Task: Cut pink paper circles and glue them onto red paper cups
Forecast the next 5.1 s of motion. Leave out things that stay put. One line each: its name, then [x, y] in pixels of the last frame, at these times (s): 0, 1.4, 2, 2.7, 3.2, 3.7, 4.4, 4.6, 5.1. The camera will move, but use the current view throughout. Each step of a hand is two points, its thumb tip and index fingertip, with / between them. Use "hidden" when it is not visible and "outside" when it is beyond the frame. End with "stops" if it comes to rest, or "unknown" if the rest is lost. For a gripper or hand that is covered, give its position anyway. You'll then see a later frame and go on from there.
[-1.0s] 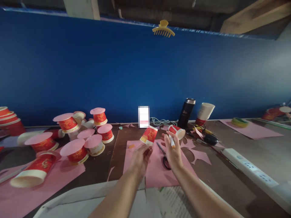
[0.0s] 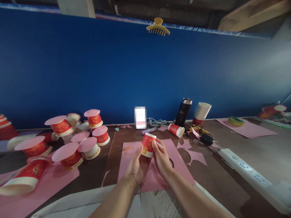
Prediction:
left hand: [142, 144]/[149, 142] [148, 156]/[147, 142] [149, 159]/[146, 153] [150, 161]/[150, 152] [150, 161]/[149, 155] stops
right hand: [154, 142]/[152, 138] [155, 145]/[152, 140] [156, 145]/[152, 141] [156, 144]/[152, 140] [155, 144]/[152, 141] [154, 145]/[151, 142] [153, 147]/[149, 145] [155, 145]/[152, 143] [157, 144]/[154, 140]

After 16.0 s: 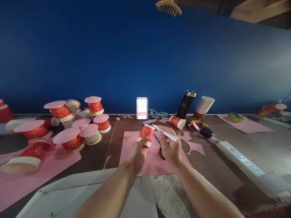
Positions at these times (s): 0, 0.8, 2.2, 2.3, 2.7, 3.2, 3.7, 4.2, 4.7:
white marker pen with orange end: [167, 134] [164, 134] [163, 136] [162, 137] [160, 137] [161, 137] [162, 137] [165, 134] [163, 136]
right hand: [160, 133]/[159, 128] [158, 133]/[156, 129] [156, 135]/[153, 132] [155, 136]/[152, 132] [154, 136]/[152, 133] [155, 136]/[152, 132] [155, 135]/[152, 133] [159, 133]/[157, 130] [157, 135]/[154, 132]

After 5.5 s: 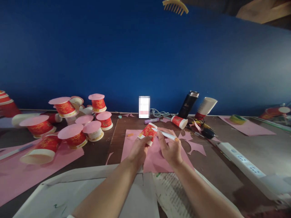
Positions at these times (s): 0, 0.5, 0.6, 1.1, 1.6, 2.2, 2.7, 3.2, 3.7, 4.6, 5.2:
white marker pen with orange end: [165, 134] [166, 134] [168, 134] [166, 135] [169, 132] [167, 134] [166, 135] [163, 140] [164, 138] stops
left hand: [153, 136]/[151, 132] [149, 134]/[147, 132] [151, 135]/[148, 132] [151, 135]/[148, 133] [148, 134]/[146, 131] [147, 133]/[145, 130] [150, 136]/[146, 135] unknown
right hand: [160, 133]/[157, 129] [161, 133]/[158, 130] [161, 133]/[159, 129] [160, 133]/[157, 131] [164, 132]/[162, 126] [161, 134]/[159, 128] [162, 133]/[159, 126] [156, 139]/[153, 132] [155, 138]/[151, 136] [159, 137]/[155, 134] [157, 137]/[154, 138]

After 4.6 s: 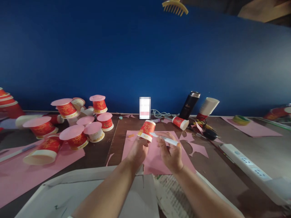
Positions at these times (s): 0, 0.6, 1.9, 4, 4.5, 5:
left hand: [149, 145]/[147, 137] [147, 143]/[145, 136] [146, 143]/[145, 134] [146, 137]/[141, 134] [144, 142]/[141, 135] unknown
right hand: [159, 138]/[155, 135] [157, 138]/[154, 139] [157, 140]/[153, 140] [160, 138]/[156, 138] [158, 138]/[155, 139] [162, 135]/[160, 130]

